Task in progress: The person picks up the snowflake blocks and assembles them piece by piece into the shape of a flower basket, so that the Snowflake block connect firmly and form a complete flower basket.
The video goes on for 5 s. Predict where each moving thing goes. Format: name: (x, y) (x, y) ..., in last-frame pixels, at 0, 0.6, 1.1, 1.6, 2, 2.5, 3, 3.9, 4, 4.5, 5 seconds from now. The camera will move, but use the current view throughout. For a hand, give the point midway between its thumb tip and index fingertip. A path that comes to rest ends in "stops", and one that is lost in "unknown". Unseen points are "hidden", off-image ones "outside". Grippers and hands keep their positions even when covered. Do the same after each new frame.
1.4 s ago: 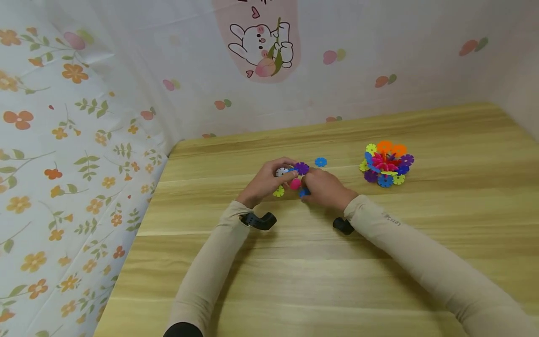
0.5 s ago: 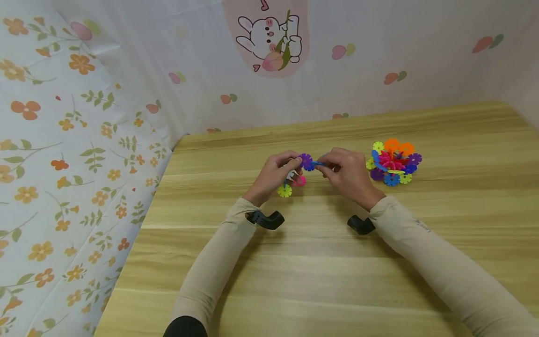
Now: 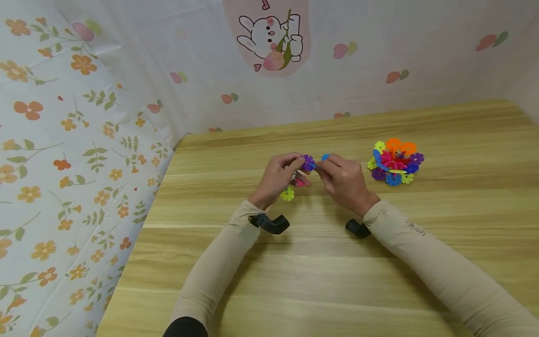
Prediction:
snowflake block chain handle: (297, 173) (295, 170) (293, 169) (297, 169) (298, 170) (284, 162) (285, 176) (285, 176) (285, 176) (287, 181) (275, 170)
light blue snowflake block: (315, 166) (314, 162) (312, 163) (313, 164) (313, 165) (295, 153) hidden hidden hidden hidden hidden
dark blue snowflake block: hidden hidden (316, 167) (324, 163) (324, 164) (306, 150) (306, 159) (305, 156) (305, 157) (307, 160) (294, 152)
light blue snowflake block: (326, 157) hidden hidden hidden hidden hidden (326, 160) (317, 161) (317, 160) (315, 164) (304, 157)
left hand: (311, 161) (306, 163) (310, 160) (316, 165) (317, 166) (308, 156) (308, 161) (306, 157) (306, 157) (308, 162) (297, 155)
right hand: (318, 168) (315, 166) (321, 169) (330, 165) (328, 164) (322, 156) (331, 160) (322, 164) (322, 164) (320, 166) (313, 170)

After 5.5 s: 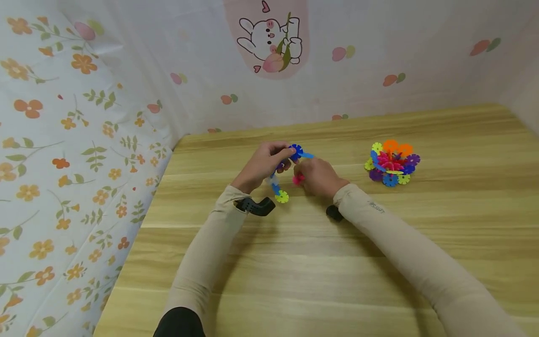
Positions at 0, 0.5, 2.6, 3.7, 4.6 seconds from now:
multicolored snowflake block basket: (392, 164) (392, 164) (392, 164) (339, 185) (337, 188)
snowflake block chain handle: (279, 171) (281, 167) (355, 126) (335, 142) (336, 148)
light blue snowflake block: hidden (283, 161) (380, 125) (358, 143) (355, 149)
dark blue snowflake block: (296, 152) (294, 156) (394, 126) (368, 148) (361, 152)
light blue snowflake block: (307, 155) (307, 162) (398, 135) (368, 157) (360, 161)
pink snowflake block: (298, 180) (312, 167) (402, 144) (368, 166) (356, 168)
left hand: (299, 154) (305, 161) (321, 144) (323, 180) (353, 171)
right hand: (301, 180) (315, 169) (401, 144) (372, 168) (360, 171)

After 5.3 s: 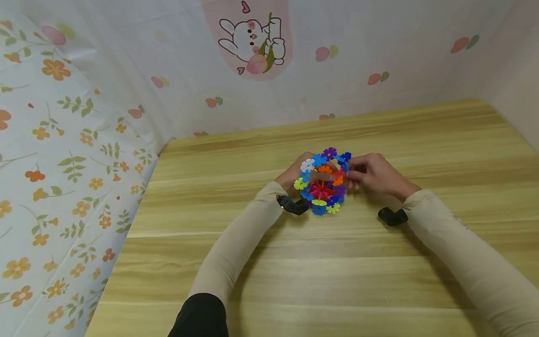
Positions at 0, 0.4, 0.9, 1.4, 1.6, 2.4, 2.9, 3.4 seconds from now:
multicolored snowflake block basket: (323, 191) (319, 188) (319, 188) (319, 188) (318, 186) (319, 180) (317, 176) hidden
snowflake block chain handle: (318, 160) (314, 159) (314, 161) (309, 161) (308, 161) (307, 165) (304, 162) hidden
light blue snowflake block: (339, 158) (335, 158) (335, 159) (331, 159) (329, 158) (329, 159) (323, 154) hidden
dark blue snowflake block: (345, 158) (343, 157) (343, 157) (339, 158) (337, 157) (336, 156) (330, 151) hidden
pink snowflake block: (341, 173) (339, 172) (341, 171) (341, 169) (339, 169) (338, 168) (333, 164) hidden
left hand: (339, 173) (307, 160) (298, 182) (292, 186) (291, 189) (295, 193) (297, 193) unknown
right hand: (349, 177) (347, 176) (350, 176) (345, 169) (317, 195) (306, 194) (305, 192) unknown

